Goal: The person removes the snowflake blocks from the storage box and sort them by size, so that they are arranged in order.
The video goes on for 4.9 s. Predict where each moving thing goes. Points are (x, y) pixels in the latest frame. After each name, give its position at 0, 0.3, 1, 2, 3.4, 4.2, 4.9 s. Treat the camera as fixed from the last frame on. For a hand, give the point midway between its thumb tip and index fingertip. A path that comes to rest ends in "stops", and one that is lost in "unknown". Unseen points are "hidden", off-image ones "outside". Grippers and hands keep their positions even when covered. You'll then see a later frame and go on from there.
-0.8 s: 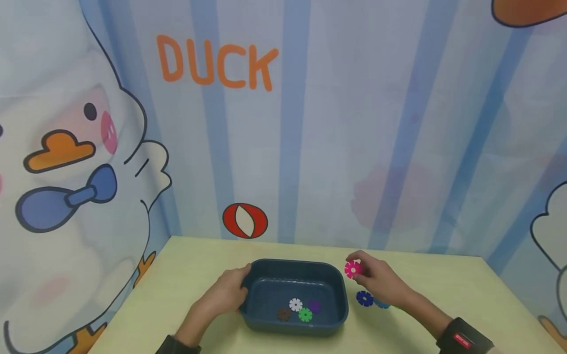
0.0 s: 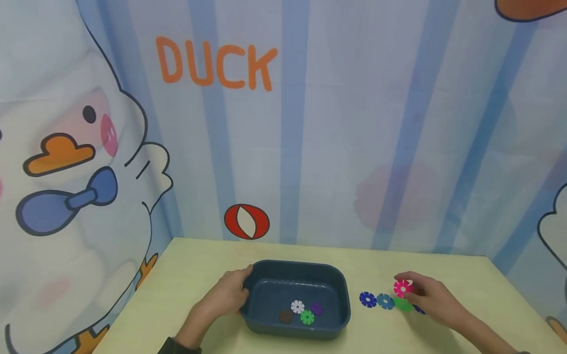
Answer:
pink snowflake block: (403, 288) (419, 291) (442, 298) (439, 307) stops
right hand: (387, 278) (403, 280) (425, 286) (422, 292) (343, 274) (311, 283) (308, 296)

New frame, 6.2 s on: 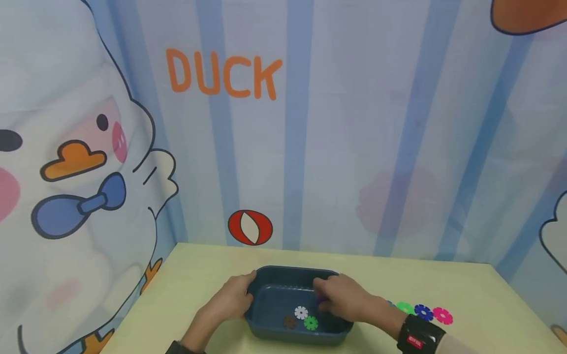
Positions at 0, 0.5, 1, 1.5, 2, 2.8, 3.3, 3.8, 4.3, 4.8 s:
purple snowflake block: (322, 300) (348, 282) (372, 288) (395, 294) (413, 300) (435, 300) (451, 304) (460, 313) stops
right hand: (316, 295) (339, 275) (360, 281) (380, 286) (399, 291) (419, 290) (434, 295) (443, 304) (443, 305) (431, 290)

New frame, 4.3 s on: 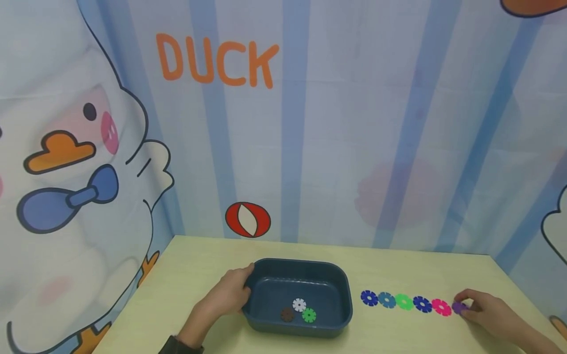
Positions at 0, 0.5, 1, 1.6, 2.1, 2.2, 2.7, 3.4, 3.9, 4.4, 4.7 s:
right hand: (442, 299) (431, 284) (397, 276) (370, 274) (345, 273) (339, 274) (315, 281) (302, 295) (304, 302) stops

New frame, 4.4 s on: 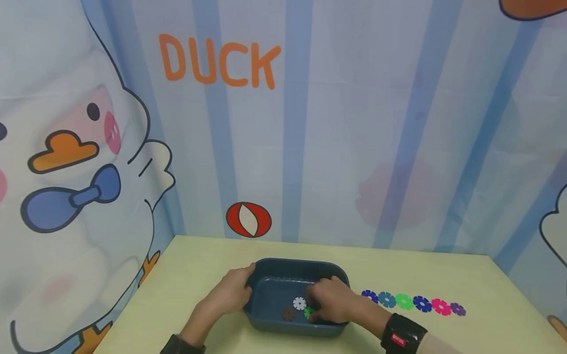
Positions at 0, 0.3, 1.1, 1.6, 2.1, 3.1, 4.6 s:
green snowflake block: (310, 314) (311, 312) (324, 289) (343, 280) (363, 285) (404, 293) (457, 300)
right hand: (308, 304) (309, 303) (316, 281) (334, 270) (351, 277) (388, 282) (440, 289)

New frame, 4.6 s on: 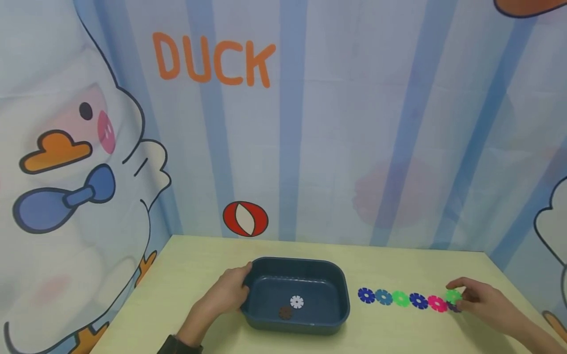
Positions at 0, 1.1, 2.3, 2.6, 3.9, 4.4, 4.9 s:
green snowflake block: (453, 297) (468, 305) stops
right hand: (436, 286) (453, 295) (445, 285) (416, 277) (349, 268) (333, 270) (316, 270)

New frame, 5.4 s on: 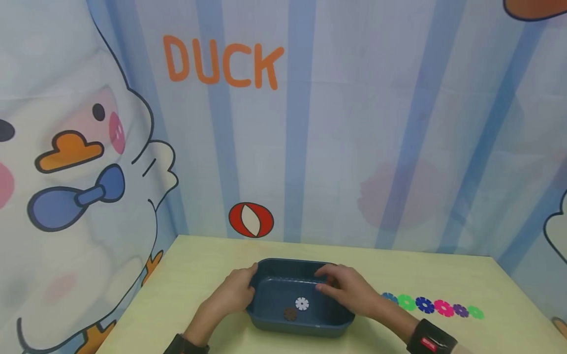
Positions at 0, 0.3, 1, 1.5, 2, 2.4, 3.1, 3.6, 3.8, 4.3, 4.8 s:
white snowflake block: (302, 304) (302, 304) (302, 304) (302, 302) (310, 290) (334, 282) (358, 276) (374, 284) (382, 287) (401, 290) (428, 291)
right hand: (312, 273) (307, 278) (299, 292) (299, 293) (306, 282) (328, 274) (347, 270) (362, 276) (369, 278) (387, 282) (413, 282)

